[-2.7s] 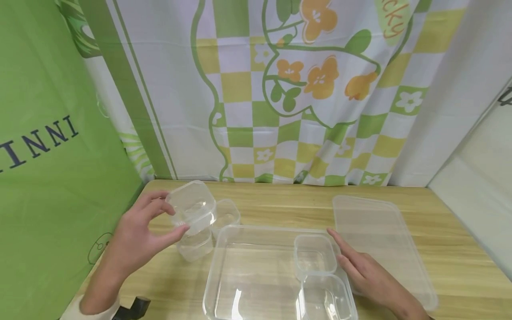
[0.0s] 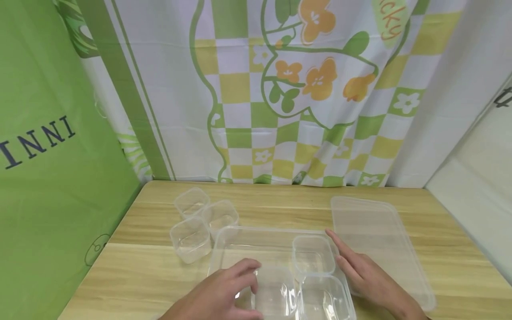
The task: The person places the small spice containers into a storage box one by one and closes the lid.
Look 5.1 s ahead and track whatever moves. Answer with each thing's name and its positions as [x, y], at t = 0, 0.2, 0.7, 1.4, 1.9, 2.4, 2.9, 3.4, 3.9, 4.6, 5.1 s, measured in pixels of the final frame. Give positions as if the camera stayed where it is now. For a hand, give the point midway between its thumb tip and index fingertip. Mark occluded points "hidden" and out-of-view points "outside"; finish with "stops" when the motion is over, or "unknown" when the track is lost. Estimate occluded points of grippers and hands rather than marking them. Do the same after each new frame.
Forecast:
left hand: [261, 304] [262, 304] [265, 305] [266, 304] [264, 288] [243, 260] [218, 243] [196, 233] [188, 234] [185, 249] [184, 249]

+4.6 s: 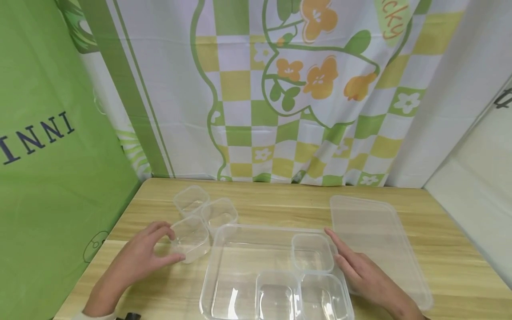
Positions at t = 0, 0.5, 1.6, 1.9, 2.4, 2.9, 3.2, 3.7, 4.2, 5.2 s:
small clear plastic container: [190, 238] [190, 239] [190, 234] [190, 230] [195, 224] [210, 222] [226, 227] [246, 236] [256, 243] [269, 249]
left hand: [184, 247] [183, 247] [182, 244] [182, 242] [185, 237] [199, 235] [216, 239] [233, 247] [243, 250] [258, 252]

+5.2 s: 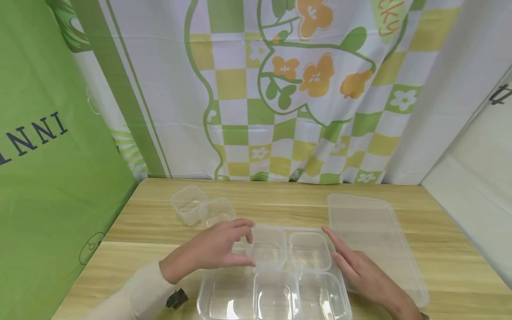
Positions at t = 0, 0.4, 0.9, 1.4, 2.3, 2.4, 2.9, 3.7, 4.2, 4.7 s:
left hand: [255, 252] [257, 257] [259, 257] [259, 254] [264, 250] [263, 250] [258, 246] [223, 220] [199, 209] [185, 202]

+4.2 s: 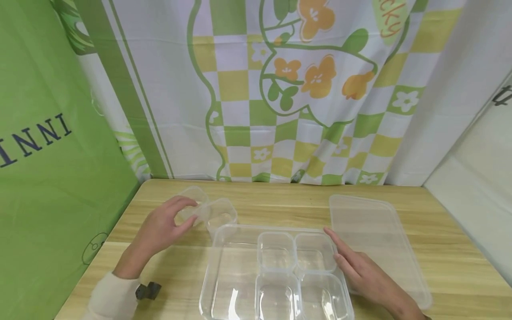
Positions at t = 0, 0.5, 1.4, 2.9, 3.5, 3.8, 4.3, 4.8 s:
small clear plastic container: [193, 203] [193, 205] [191, 205] [187, 205] [179, 200] [183, 198] [192, 204] [211, 227]
left hand: [201, 210] [187, 203] [189, 210] [183, 211] [173, 209] [174, 209] [181, 220] [196, 243]

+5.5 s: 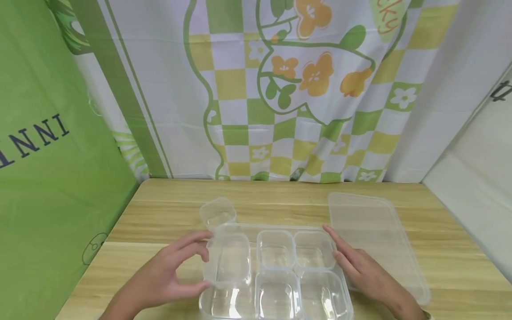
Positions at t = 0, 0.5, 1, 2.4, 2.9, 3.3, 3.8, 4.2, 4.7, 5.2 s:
small clear plastic container: [228, 260] [233, 281] [232, 288] [231, 291] stops
left hand: [211, 272] [217, 285] [218, 292] [217, 298] [221, 274] [214, 227] [212, 219] [212, 224] stops

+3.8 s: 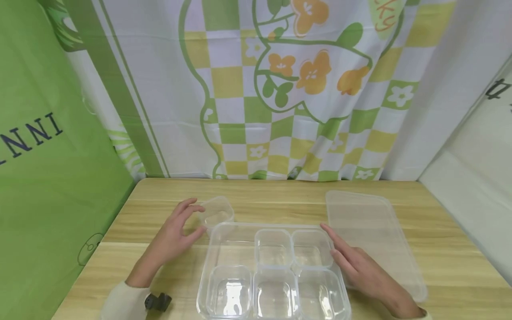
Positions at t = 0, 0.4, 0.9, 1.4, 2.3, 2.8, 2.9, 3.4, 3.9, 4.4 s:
small clear plastic container: [216, 214] [215, 214] [214, 214] [213, 215] [211, 215] [206, 208] [205, 207] [205, 206] [212, 215] [221, 229]
left hand: [209, 219] [210, 224] [210, 225] [209, 225] [205, 224] [199, 219] [199, 218] [197, 217] [201, 227] [208, 238]

